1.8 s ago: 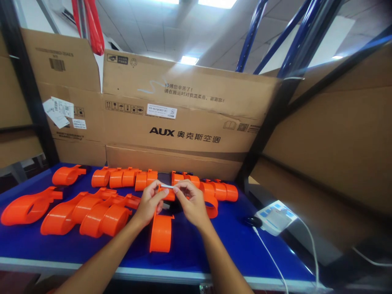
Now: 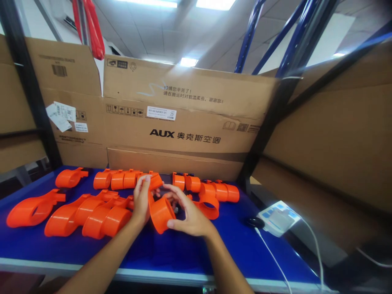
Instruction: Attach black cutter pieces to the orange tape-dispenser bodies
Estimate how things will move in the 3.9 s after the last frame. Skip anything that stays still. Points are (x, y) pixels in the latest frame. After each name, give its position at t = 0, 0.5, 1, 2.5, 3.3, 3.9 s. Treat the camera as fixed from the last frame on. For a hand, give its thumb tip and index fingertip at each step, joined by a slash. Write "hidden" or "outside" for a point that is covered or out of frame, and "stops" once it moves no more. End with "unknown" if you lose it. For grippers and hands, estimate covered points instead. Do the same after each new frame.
orange tape-dispenser body: (159, 208) (166, 199) (93, 162) (88, 183) stops
orange tape-dispenser body: (33, 210) (33, 210) (33, 210) (53, 190) (168, 196) (170, 208)
black cutter piece with blade: (62, 192) (62, 192) hidden (83, 164) (181, 169) (173, 177)
left hand: (149, 177)/(153, 175) (166, 221)/(172, 185) (86, 173)/(100, 158) (88, 169)/(72, 162) (176, 175)/(176, 168) (174, 181)/(172, 172)
right hand: (168, 222)/(165, 187) (171, 202)/(171, 182) (179, 190)/(174, 179) (181, 185)/(170, 189) (182, 182)/(175, 180) (177, 188)/(174, 184)

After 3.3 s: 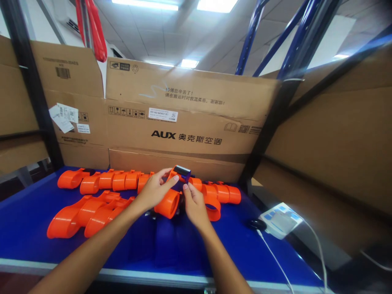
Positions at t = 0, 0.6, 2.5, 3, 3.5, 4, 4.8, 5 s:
orange tape-dispenser body: (169, 198) (171, 210) (159, 211) (168, 213) (166, 216) (165, 216) (165, 218) (165, 219)
black cutter piece with blade: (182, 171) (175, 179) (160, 174) (171, 181) (169, 184) (166, 183) (166, 185) (167, 187)
left hand: (177, 176)/(178, 169) (175, 182)/(173, 173) (160, 174)/(161, 172) (174, 184)/(171, 179) (174, 183)/(171, 181) (171, 182)/(169, 182) (171, 183)/(170, 183) (173, 185)/(171, 185)
right hand: (183, 183)/(176, 182) (179, 190)/(175, 186) (174, 182)/(171, 177) (178, 190)/(179, 178) (178, 192)/(175, 181) stops

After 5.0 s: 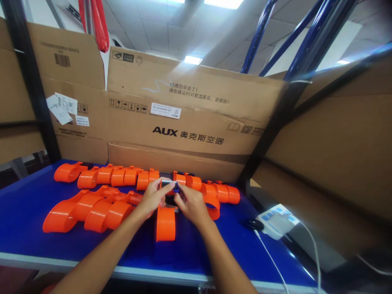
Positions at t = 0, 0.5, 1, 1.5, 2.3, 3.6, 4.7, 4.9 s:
orange tape-dispenser body: (166, 217) (162, 215) (161, 214) (162, 216) hidden (156, 210) stops
black cutter piece with blade: (168, 185) (165, 180) (164, 179) (167, 182) hidden (163, 175) (180, 181) (185, 183)
right hand: (178, 192)/(174, 183) (181, 193)/(177, 190) (176, 199)/(173, 195) (180, 188)/(177, 183) (183, 187)/(181, 181) (171, 189)/(170, 190) (183, 181)/(182, 182) (185, 183)/(184, 184)

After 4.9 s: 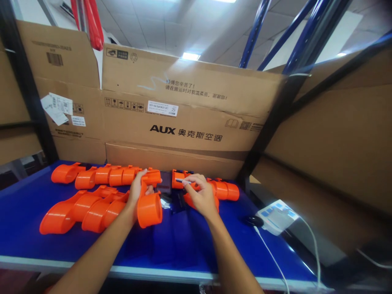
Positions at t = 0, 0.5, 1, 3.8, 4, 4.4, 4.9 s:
orange tape-dispenser body: (154, 209) (150, 203) (154, 202) (41, 212) stops
orange tape-dispenser body: (66, 173) (66, 173) (66, 173) (66, 174) (62, 163) (124, 157) (177, 192)
black cutter piece with blade: (183, 181) (171, 200) hidden hidden hidden hidden hidden
black cutter piece with blade: (83, 165) (83, 165) (83, 165) (80, 165) (76, 159) (145, 144) (186, 167)
right hand: (183, 181)/(182, 182) (169, 202)/(168, 200) (166, 210)/(164, 182) (183, 183)/(170, 182) (179, 184)/(168, 184) (175, 184)/(169, 178) (187, 176)/(184, 168)

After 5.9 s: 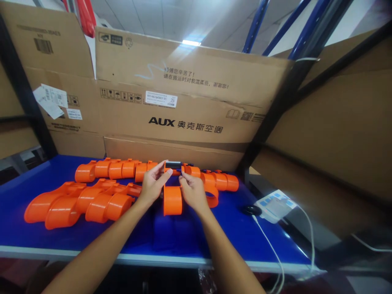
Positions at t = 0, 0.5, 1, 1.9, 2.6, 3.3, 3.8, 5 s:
orange tape-dispenser body: (173, 194) (167, 196) (167, 197) (167, 197) (168, 204) (167, 200) (165, 201) (161, 202)
black cutter piece with blade: (173, 165) (171, 164) (170, 165) (168, 167) (168, 171) (165, 170) (164, 169) (161, 169)
right hand: (180, 176)/(177, 182) (177, 178)/(175, 174) (184, 194)/(181, 193) (174, 174)/(174, 164) (176, 179)/(174, 169) (176, 181)/(171, 166) (175, 181)/(171, 166) (182, 186)/(178, 184)

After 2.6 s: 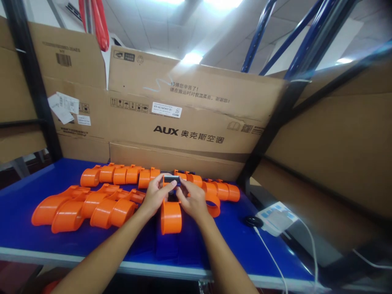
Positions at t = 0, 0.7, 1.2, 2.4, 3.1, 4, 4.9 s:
orange tape-dispenser body: (171, 212) (170, 208) (168, 209) (164, 209) (165, 210) (168, 213) (161, 208)
black cutter piece with blade: (171, 179) (168, 178) (168, 177) (165, 176) (166, 177) (172, 179) (165, 173)
left hand: (176, 182)/(173, 177) (172, 177)/(170, 176) (173, 178)/(170, 177) (168, 177)/(164, 176) (169, 177)/(165, 178) (173, 179)/(171, 179) (158, 168)/(164, 181)
right hand: (179, 187)/(177, 177) (179, 189)/(175, 174) (178, 189)/(174, 174) (184, 194)/(180, 192) (182, 196)/(179, 193) (180, 187)/(177, 177) (173, 200)/(172, 196)

